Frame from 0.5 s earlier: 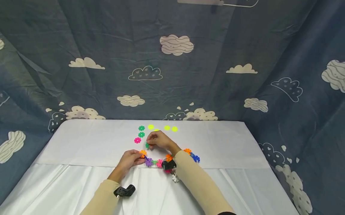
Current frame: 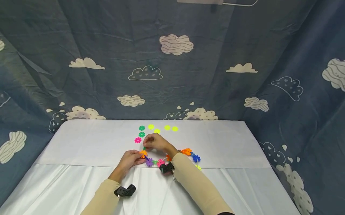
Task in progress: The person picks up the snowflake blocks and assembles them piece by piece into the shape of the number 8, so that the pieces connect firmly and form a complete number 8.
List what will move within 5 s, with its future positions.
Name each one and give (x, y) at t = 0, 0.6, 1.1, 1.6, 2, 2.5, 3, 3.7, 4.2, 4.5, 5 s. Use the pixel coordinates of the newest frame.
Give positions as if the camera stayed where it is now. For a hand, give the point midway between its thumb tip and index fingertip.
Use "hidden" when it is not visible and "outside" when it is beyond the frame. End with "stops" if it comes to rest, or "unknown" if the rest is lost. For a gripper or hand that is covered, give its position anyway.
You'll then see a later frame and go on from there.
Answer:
multicolored snowflake block chain: (161, 162) (161, 163) (162, 163) (164, 166) (163, 169) (163, 168) (164, 168) (164, 167) (164, 168) (164, 169) (165, 171)
green snowflake block: (145, 149) (144, 149) (144, 150) (144, 152) (144, 156) (144, 155) (144, 154) (145, 156) (144, 157) stops
yellow snowflake block: (157, 131) (157, 131) (157, 131) (157, 131) (156, 133) (155, 134) (153, 136) (145, 150) (144, 151) stops
right hand: (149, 145) (148, 145) (148, 147) (147, 145) (156, 136) (162, 134) (160, 136) (151, 147) (149, 148) (150, 148) (153, 140)

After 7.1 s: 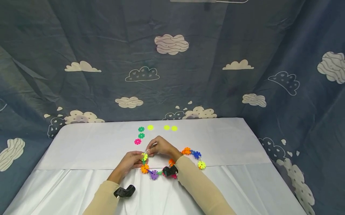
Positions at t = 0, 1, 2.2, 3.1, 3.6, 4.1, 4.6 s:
multicolored snowflake block chain: (163, 173) (170, 167) stops
yellow snowflake block: (144, 157) (141, 161) (143, 161) (144, 162) stops
yellow snowflake block: (174, 128) (174, 128) (163, 138) (147, 150) stops
right hand: (153, 151) (177, 129) (167, 136) (152, 147) (152, 149) (151, 148) (169, 127)

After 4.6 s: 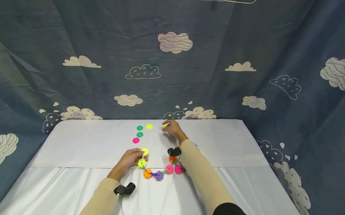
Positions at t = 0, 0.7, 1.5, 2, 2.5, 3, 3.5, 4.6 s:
yellow snowflake block: (165, 126) (162, 133) (150, 148) (150, 149) (149, 151) (146, 154) (143, 153) (147, 153)
yellow snowflake block: (149, 127) (149, 127) (149, 127) (149, 127) (149, 127) (149, 127) (149, 127) (155, 145)
right hand: (168, 127) (168, 132) (157, 148) (156, 148) (155, 150) (160, 142) (156, 128) (160, 142)

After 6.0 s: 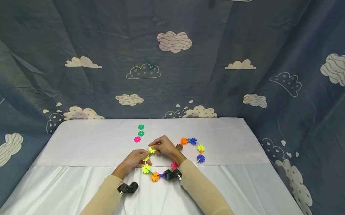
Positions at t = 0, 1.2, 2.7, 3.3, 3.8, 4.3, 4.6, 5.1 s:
yellow snowflake block: (146, 169) (145, 173) (145, 172) (145, 173) (145, 174) stops
white snowflake block: (146, 163) (144, 166) (144, 166) (144, 167) (143, 168) (144, 169) stops
yellow snowflake block: (146, 158) (142, 161) (143, 160) (143, 161) (143, 162) (143, 163) (142, 163) (140, 165)
yellow snowflake block: (149, 155) (145, 156) (146, 156) (146, 156) (145, 157) (145, 158) (145, 158) (142, 160)
yellow snowflake block: (152, 150) (148, 151) (149, 151) (149, 151) (149, 152) (149, 154) (148, 154) (144, 156)
green snowflake block: (141, 127) (141, 127) (155, 149) (154, 150) (153, 150) (153, 151) (152, 150) (150, 152)
right hand: (156, 146) (149, 127) (162, 149) (159, 150) (158, 150) (158, 151) (157, 150) (159, 138)

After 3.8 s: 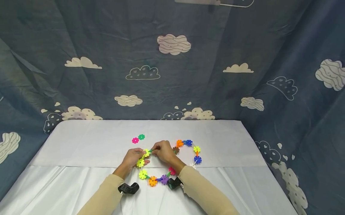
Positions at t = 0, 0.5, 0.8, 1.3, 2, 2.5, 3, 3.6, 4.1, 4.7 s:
green snowflake block: (141, 137) (141, 137) (141, 137) (141, 137) (143, 139) (154, 145) (153, 149) (151, 151) stops
right hand: (156, 151) (156, 152) (155, 151) (157, 139) (150, 138) (159, 143) (159, 146) (156, 147) stops

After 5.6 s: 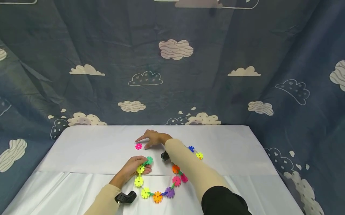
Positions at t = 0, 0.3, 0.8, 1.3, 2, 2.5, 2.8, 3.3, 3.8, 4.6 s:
multicolored snowflake block chain: (176, 181) (177, 181) (177, 181) (177, 180) (175, 180) (176, 180) (176, 180) (175, 180) (174, 179) (171, 163)
green snowflake block: (151, 195) (152, 195) (152, 194) (152, 194) (151, 195) (152, 195) (152, 195) (152, 195) (152, 195) (164, 184)
yellow snowflake block: (146, 193) (146, 193) (146, 193) (146, 192) (146, 193) (146, 193) (146, 193) (146, 193) (145, 193) (158, 187)
white snowflake block: (142, 188) (142, 187) (142, 187) (142, 187) (142, 187) (142, 188) (142, 187) (142, 187) (142, 188) (152, 184)
yellow snowflake block: (139, 182) (139, 182) (139, 181) (139, 181) (139, 181) (139, 182) (139, 181) (139, 182) (140, 181) (147, 181)
pink snowflake block: (139, 146) (141, 147) (155, 144) (157, 158) stops
right hand: (146, 145) (147, 147) (161, 144) (165, 159) (162, 160) (170, 157) (178, 166) (179, 167) (176, 166) (168, 155)

